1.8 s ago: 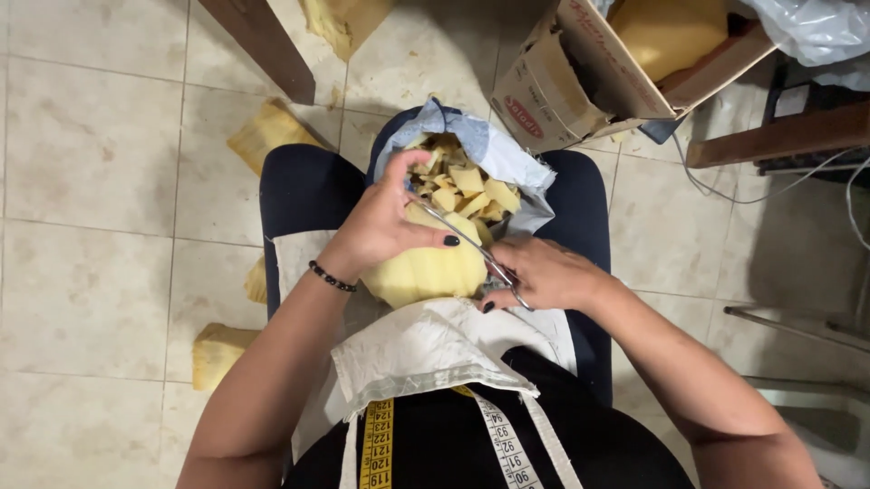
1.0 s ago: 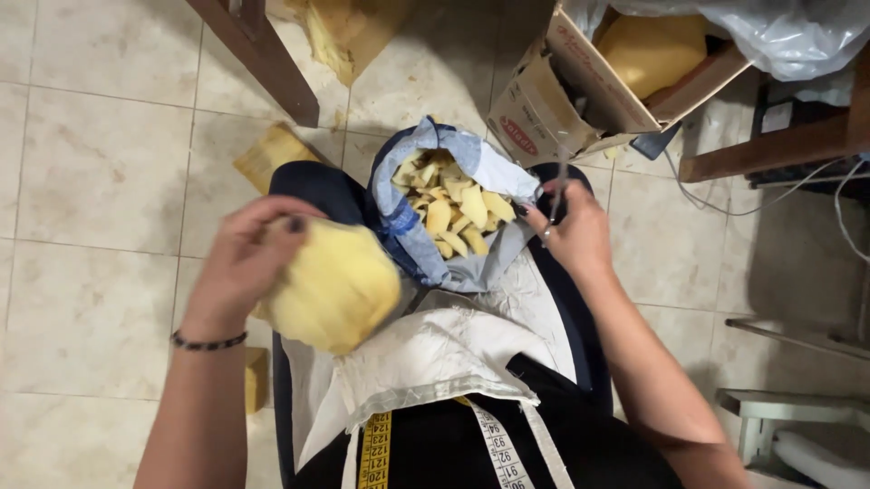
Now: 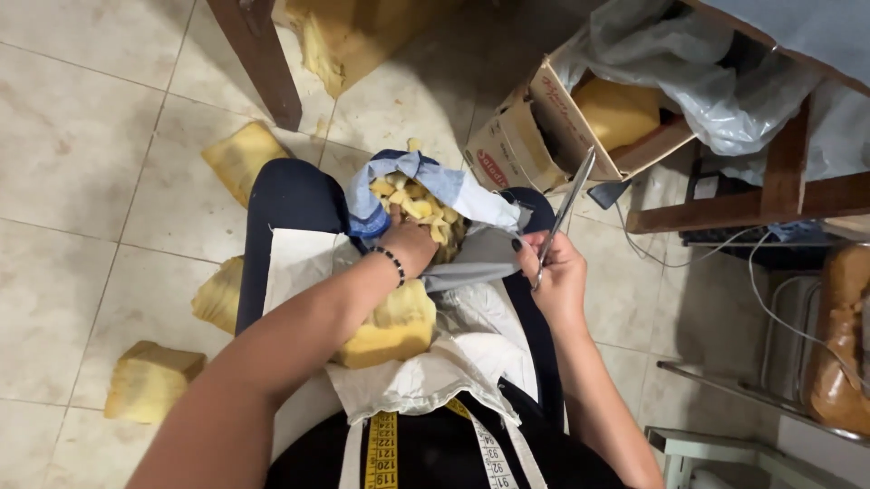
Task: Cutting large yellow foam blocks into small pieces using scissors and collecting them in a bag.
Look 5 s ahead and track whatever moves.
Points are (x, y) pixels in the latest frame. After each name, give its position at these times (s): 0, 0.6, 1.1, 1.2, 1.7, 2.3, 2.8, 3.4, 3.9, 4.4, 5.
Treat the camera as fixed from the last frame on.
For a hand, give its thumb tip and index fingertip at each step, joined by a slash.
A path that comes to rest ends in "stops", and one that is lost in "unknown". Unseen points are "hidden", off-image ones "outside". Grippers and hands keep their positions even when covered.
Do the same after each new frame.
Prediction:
large yellow foam block: (390, 327) (390, 327) (390, 327) (390, 327) (390, 327) (390, 327) (390, 327) (390, 327) (334, 362) (354, 302) (398, 303)
metal scissors: (560, 221) (550, 213) (568, 217) (567, 218) (571, 218) (503, 285) (483, 278) (510, 284) (561, 296) (503, 302) (488, 310)
left hand: (418, 246)/(423, 249) (456, 237)/(457, 226) (403, 251)/(395, 259) (408, 252)/(401, 261) (414, 253)/(435, 247) (393, 259)/(389, 248) (382, 284)/(404, 279) (396, 270)/(427, 255) (281, 392)/(313, 307) (366, 274)/(379, 210) (413, 288)/(402, 221)
right hand: (518, 241)/(525, 238) (514, 238)/(522, 231) (518, 236)/(521, 236) (515, 240)/(518, 240) (524, 237)/(526, 235) (485, 285)/(489, 254) (480, 299)/(485, 291) (500, 308)/(506, 301) (530, 348)/(525, 296) (488, 362)/(509, 309) (474, 371)/(495, 308)

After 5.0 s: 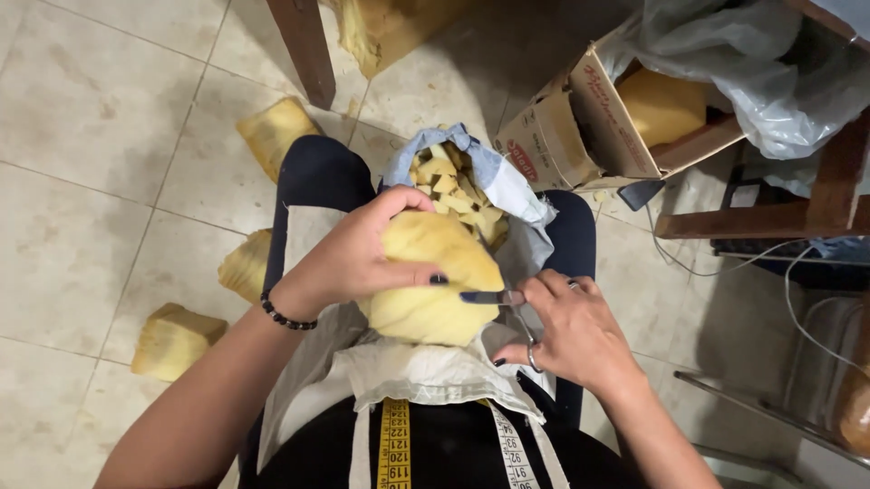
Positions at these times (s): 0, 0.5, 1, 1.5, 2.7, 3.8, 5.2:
large yellow foam block: (432, 278) (410, 293) (396, 296) (427, 287) (403, 279) (413, 280) (436, 266)
left hand: (441, 270)/(434, 203) (441, 285)/(438, 232) (424, 284)/(413, 239) (430, 292)/(427, 225) (430, 283)/(431, 230) (431, 299)/(439, 232) (439, 261)/(448, 217)
right hand: (493, 361)/(518, 300) (495, 350)/(522, 330) (517, 359)/(531, 318) (499, 358)/(525, 319) (498, 370)/(516, 321) (510, 351)/(526, 322) (511, 354)/(529, 311)

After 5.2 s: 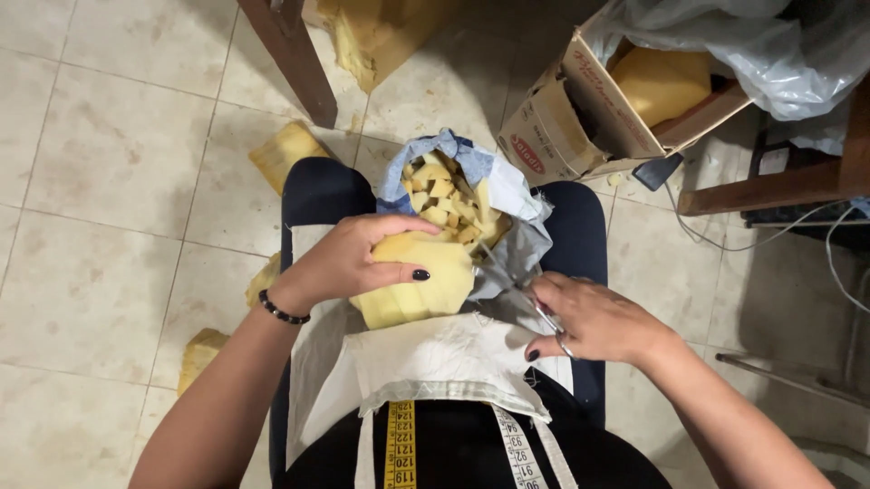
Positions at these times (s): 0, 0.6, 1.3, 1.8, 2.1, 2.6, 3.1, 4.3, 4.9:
large yellow foam block: (415, 281) (420, 288) (394, 296) (421, 295) (424, 290) (432, 291) (427, 279) (581, 200) (558, 190)
metal scissors: (523, 293) (491, 291) (519, 291) (489, 300) (485, 294) (482, 290) (547, 254) (632, 195) (644, 202)
blue fabric bag of foam pieces: (465, 206) (465, 206) (465, 206) (465, 206) (465, 206) (465, 206) (465, 206) (454, 209) (443, 216)
left hand: (432, 272)/(439, 227) (432, 272)/(434, 243) (416, 280)/(413, 250) (436, 298)/(444, 219) (441, 293)/(440, 176) (455, 288)/(437, 177) (451, 284)/(445, 199) (479, 237)/(505, 225) (485, 240)/(493, 233)
right hand: (519, 356)/(536, 311) (495, 337)/(523, 308) (517, 348)/(536, 318) (491, 368)/(512, 307) (493, 344)/(521, 318) (492, 341)/(517, 309) (512, 326)/(515, 262) (609, 212)/(576, 185) (596, 205)/(597, 179)

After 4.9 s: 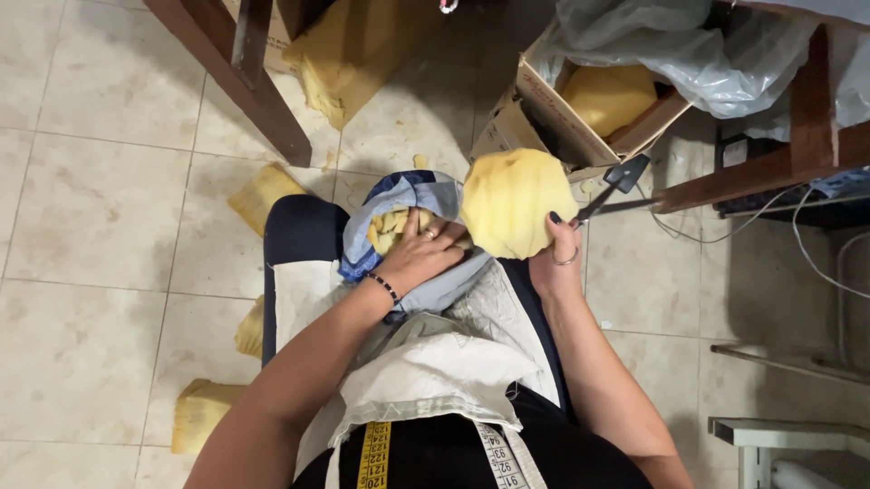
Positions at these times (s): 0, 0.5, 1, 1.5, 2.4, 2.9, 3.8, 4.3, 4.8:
large yellow foam block: (517, 204) (555, 198) (495, 198) (489, 224) (536, 206) (543, 204) (538, 205) (558, 211) (448, 279)
metal scissors: (598, 206) (624, 196) (563, 184) (544, 181) (566, 215) (571, 214) (572, 215) (619, 207) (543, 217)
blue fabric bag of foam pieces: (412, 240) (419, 240) (413, 240) (405, 241) (424, 246) (416, 245) (421, 245) (429, 240) (399, 220)
left hand: (455, 260)/(462, 251) (425, 265)/(445, 231) (442, 260)/(463, 252) (466, 266)/(464, 262) (416, 244)/(432, 231) (388, 263)/(391, 271) (442, 269)/(457, 258) (398, 216)/(428, 168) (444, 320)/(427, 200)
right hand: (553, 214)/(553, 189) (591, 202)/(565, 179) (527, 199)/(514, 184) (523, 216)/(495, 206) (561, 213)/(532, 192) (563, 212)/(537, 189) (564, 213)/(534, 188) (596, 225)/(565, 191) (482, 286)/(493, 233)

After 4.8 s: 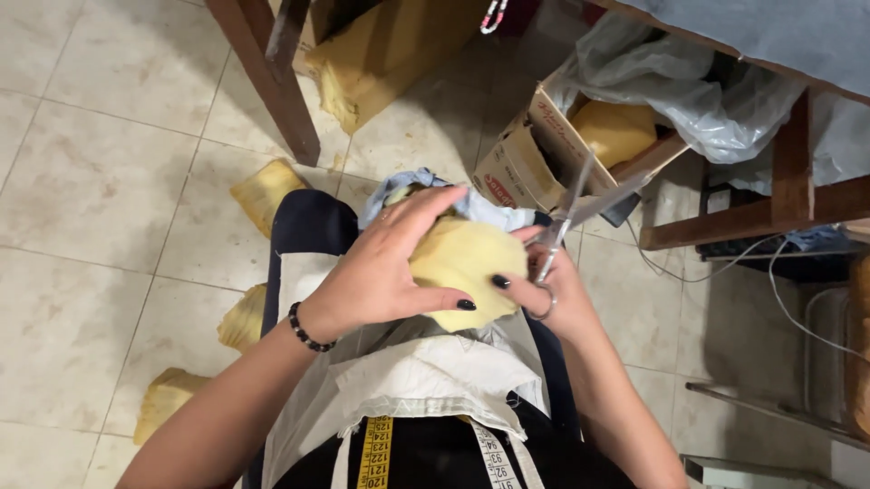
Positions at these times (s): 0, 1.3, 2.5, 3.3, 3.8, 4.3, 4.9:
large yellow foam block: (469, 273) (403, 296) (409, 286) (383, 284) (400, 283) stops
metal scissors: (560, 227) (465, 287) (468, 286) (496, 287) (467, 284) (474, 291) (464, 281)
left hand: (469, 306)/(464, 193) (425, 277)/(425, 257) (420, 278)/(405, 206) (390, 277)/(393, 226) (408, 264)/(411, 236) (418, 270)/(420, 249) (417, 258)/(418, 247)
right hand: (496, 286)/(509, 237) (472, 336)/(497, 310) (474, 337)/(496, 308) (501, 353)/(509, 308) (472, 335)/(495, 303) (472, 340)/(490, 305) (477, 325)/(500, 302)

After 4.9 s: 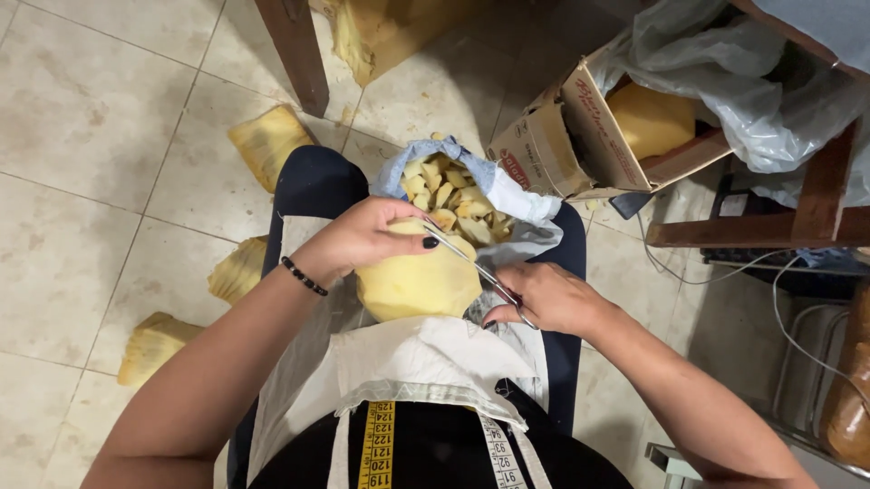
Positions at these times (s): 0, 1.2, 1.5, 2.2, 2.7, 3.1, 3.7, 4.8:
metal scissors: (478, 269) (508, 281) (484, 286) (478, 278) (479, 274) (502, 277) (474, 271) (490, 286)
left hand: (436, 243)/(436, 229) (419, 261)/(414, 215) (435, 274)/(442, 233) (430, 258)/(429, 229) (449, 274)/(443, 244) (427, 275)/(433, 218) (437, 268)/(439, 241) (427, 273)/(427, 233)
right hand: (488, 316)/(514, 295) (486, 346)/(498, 293) (473, 353)/(495, 295) (478, 328)/(507, 312) (473, 325)/(500, 301) (492, 325)/(508, 296) (473, 327)/(498, 281) (487, 350)/(500, 292)

